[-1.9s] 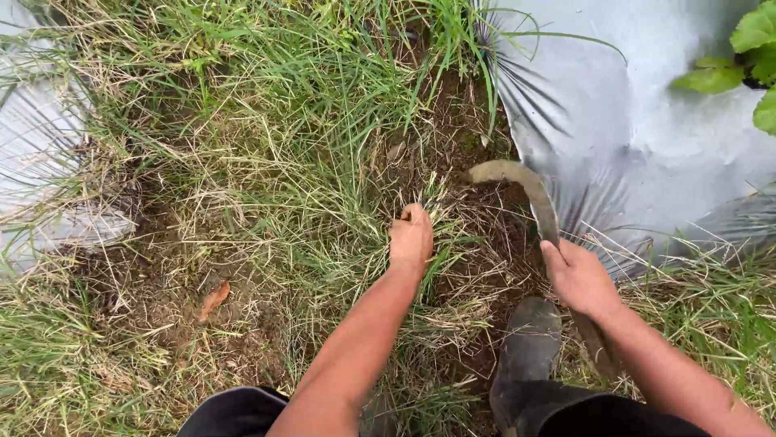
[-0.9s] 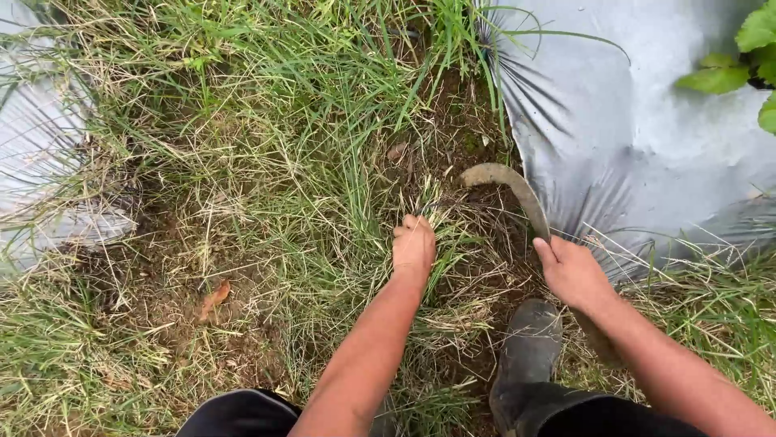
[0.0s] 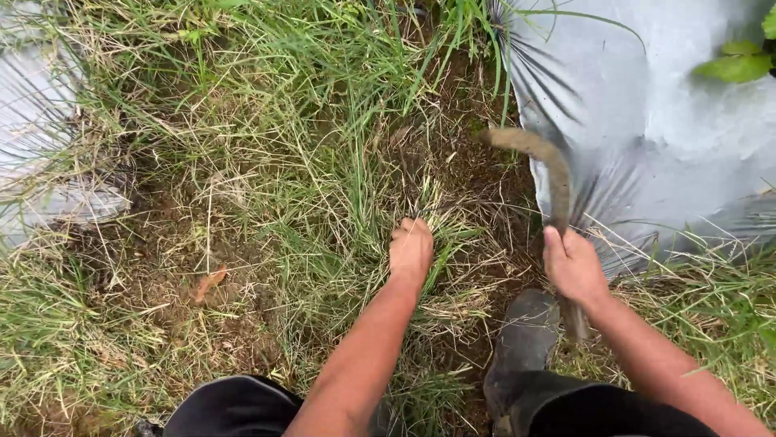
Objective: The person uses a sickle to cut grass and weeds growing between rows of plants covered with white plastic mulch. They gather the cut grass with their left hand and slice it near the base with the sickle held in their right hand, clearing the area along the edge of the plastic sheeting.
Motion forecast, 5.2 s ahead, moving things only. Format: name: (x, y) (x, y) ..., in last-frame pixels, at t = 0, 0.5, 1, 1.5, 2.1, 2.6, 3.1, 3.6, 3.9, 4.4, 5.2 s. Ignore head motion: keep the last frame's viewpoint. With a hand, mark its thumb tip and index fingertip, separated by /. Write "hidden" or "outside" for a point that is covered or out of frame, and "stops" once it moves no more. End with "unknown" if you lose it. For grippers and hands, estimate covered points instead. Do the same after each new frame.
curved sickle with wooden handle: (559, 202) (539, 227) (561, 242) (591, 229) (577, 227) (560, 212) (522, 227) (510, 281) (513, 320) (568, 274) (611, 296)
thick bunch of long grass: (427, 233) (428, 236) (439, 239) (432, 239) (418, 254) (418, 259) (421, 260) (416, 276) (431, 343) (434, 372) (442, 375)
left hand: (416, 241)/(415, 244) (418, 247)/(415, 245) (479, 218)/(430, 214) (427, 244)/(423, 243) (402, 259)/(404, 250) (439, 290)/(407, 251) (412, 269)/(410, 261) (401, 288)/(403, 282) (410, 356)/(413, 339) (395, 369)/(426, 367) (503, 256)/(486, 248)
right hand: (546, 237)/(549, 266) (547, 250)/(551, 255) (565, 274)/(560, 281) (567, 267)/(562, 286) (570, 245)/(579, 278) (555, 234)/(550, 264) (519, 244)/(521, 268) (515, 298)/(524, 320) (521, 336)/(543, 352) (562, 301)/(574, 328) (595, 333)/(587, 346)

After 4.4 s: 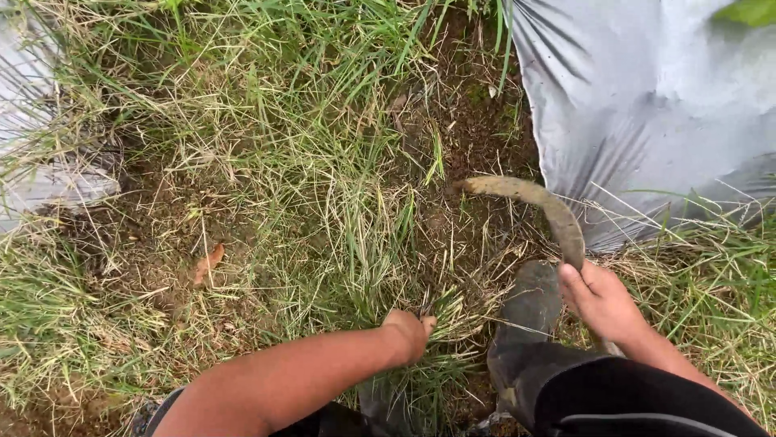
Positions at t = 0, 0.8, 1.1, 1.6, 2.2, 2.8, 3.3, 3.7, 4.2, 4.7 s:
curved sickle with wooden handle: (570, 240) (612, 263) (584, 270) (607, 263) (563, 273) (587, 252) (560, 228) (563, 242) (586, 254) (561, 310)
thick bunch of long grass: (432, 340) (462, 329) stops
left hand: (393, 338)/(423, 336) (503, 224)/(485, 216) (478, 239)/(476, 240) (470, 255)/(467, 257) (469, 242)/(467, 242) (468, 198)/(457, 213) (457, 197)/(455, 210) (463, 212)/(450, 215) (458, 252)/(446, 250) (451, 310)/(455, 307)
right hand: (563, 268)/(575, 295) (595, 300)/(587, 313) (575, 297)/(569, 302) (587, 295)/(583, 307) (566, 299)/(564, 308) (580, 281)/(575, 303) (552, 253)/(549, 261) (560, 268)/(556, 278) (579, 281)/(577, 303) (578, 334)/(578, 330)

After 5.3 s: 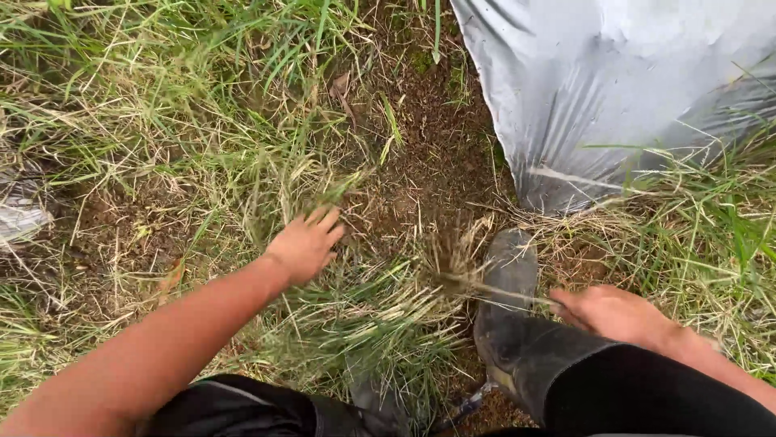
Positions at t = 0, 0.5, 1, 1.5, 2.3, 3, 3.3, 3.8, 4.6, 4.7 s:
curved sickle with wooden handle: (527, 300) (522, 200) (466, 179) (452, 175) (479, 199) (450, 183) (433, 189) (426, 191) (432, 172) (423, 178)
small tuft of grass: (321, 200) (353, 196) (340, 165) (338, 171) (327, 240) hidden hidden hidden hidden hidden
handful of green and dry grass: hidden hidden hidden hidden hidden (310, 188) (307, 187) (298, 200) (303, 179) (299, 180)
left hand: (340, 259)/(346, 227) (381, 206)/(373, 203) (353, 182)/(345, 185) (350, 183)/(346, 184) (363, 273)/(345, 272) (345, 199)/(341, 196) (344, 202)/(332, 209) (326, 215)/(327, 218) (329, 199)/(316, 182) (325, 201)/(310, 189)
right hand: (557, 313)/(568, 318) (521, 232)/(526, 236) (466, 202)/(467, 207) (449, 196)/(453, 187) (482, 220)/(484, 224) (451, 202)/(454, 210) (437, 209)/(439, 212) (431, 213)/(433, 215) (430, 192)/(429, 204) (424, 198)/(422, 206)

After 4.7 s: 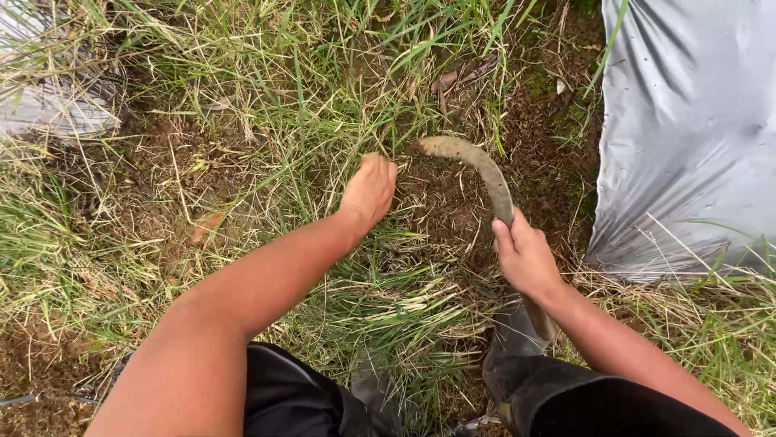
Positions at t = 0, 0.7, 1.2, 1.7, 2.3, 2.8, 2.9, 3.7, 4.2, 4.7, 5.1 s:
curved sickle with wooden handle: (502, 204) (513, 183) (509, 201) (519, 175) (507, 180) (499, 197) (497, 205) (512, 184) (492, 198) (494, 275) (519, 208)
handful of green and dry grass: (369, 164) (358, 167) (356, 168) (355, 167) (353, 170) (350, 170) (351, 170) (350, 173) (336, 188) (365, 294) (369, 285)
left hand: (388, 193)/(376, 176) (380, 189)/(369, 194) (379, 187)/(369, 192) (377, 189)/(369, 194) (374, 189)/(366, 197) (371, 192)/(364, 199) (371, 191)/(364, 198) (369, 196)/(362, 200) (357, 219)/(350, 217) (368, 289)/(368, 291) (382, 172)/(388, 161)
right hand: (496, 225)/(490, 231) (491, 216)/(489, 225) (493, 223)/(491, 230) (505, 198)/(497, 206) (492, 213)/(491, 208) (498, 221)/(495, 226) (492, 227)/(489, 236) (494, 210)/(487, 221) (484, 223)/(480, 239) (505, 292)/(503, 291) (517, 232)/(513, 243)

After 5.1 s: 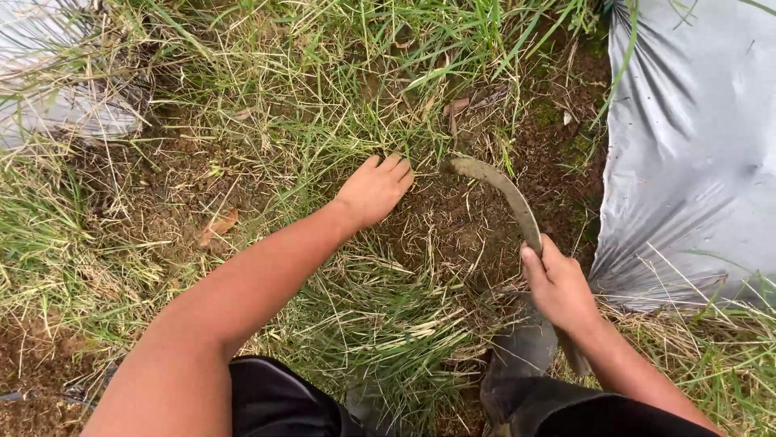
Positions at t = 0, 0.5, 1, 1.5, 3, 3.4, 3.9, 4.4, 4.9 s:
curved sickle with wooden handle: (529, 231) (484, 227) (594, 268) (621, 239) (597, 216) (577, 221) (614, 213) (570, 205) (548, 185)
tuft of thin weeds: hidden hidden hidden hidden hidden hidden hidden (435, 124) (419, 130)
left hand: (395, 187)/(402, 178) (372, 209)/(364, 212) (448, 213)/(440, 228) (481, 151)/(473, 140) (491, 171)/(476, 167) (472, 174)/(473, 172) (461, 188)/(457, 189) (446, 144)/(444, 139) (435, 147)/(432, 147)
right hand: (525, 253)/(521, 265) (486, 249)/(479, 259) (592, 295)/(589, 310) (614, 260)/(596, 266) (581, 235)/(570, 256) (576, 240)/(568, 259) (583, 239)/(571, 256) (565, 222)/(550, 244) (531, 203)/(520, 220)

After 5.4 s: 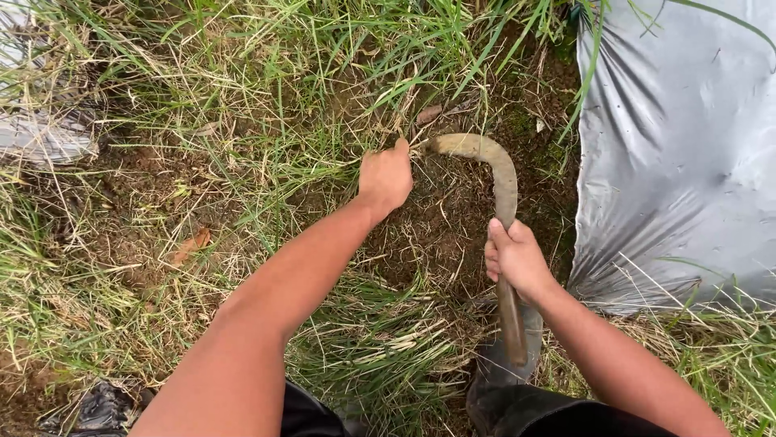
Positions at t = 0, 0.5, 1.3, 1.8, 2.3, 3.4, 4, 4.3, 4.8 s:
curved sickle with wooden handle: (506, 208) (503, 219) (498, 199) (468, 196) (461, 203) (434, 205) (423, 208) (419, 200) (437, 210)
tuft of thin weeds: (388, 147) (383, 146) (411, 218) (411, 218) (411, 218) hidden hidden hidden hidden
tuft of green grass: hidden hidden (344, 145) (337, 153) (325, 160) (297, 182) (292, 193) (293, 202) (290, 234)
left hand: (400, 168)/(405, 164) (394, 161)/(397, 163) (369, 160)/(362, 163) (358, 166)/(359, 169) (357, 183)/(349, 185) (320, 195)/(319, 203) (315, 207)/(316, 212) (324, 216)/(317, 223) (340, 249)/(328, 260)
right hand: (505, 216)/(494, 235) (501, 231)/(489, 249) (486, 218)/(474, 233) (460, 214)/(451, 231) (452, 218)/(444, 239) (427, 223)/(421, 242) (424, 225)/(420, 244) (416, 222)/(414, 245) (438, 223)/(438, 242)

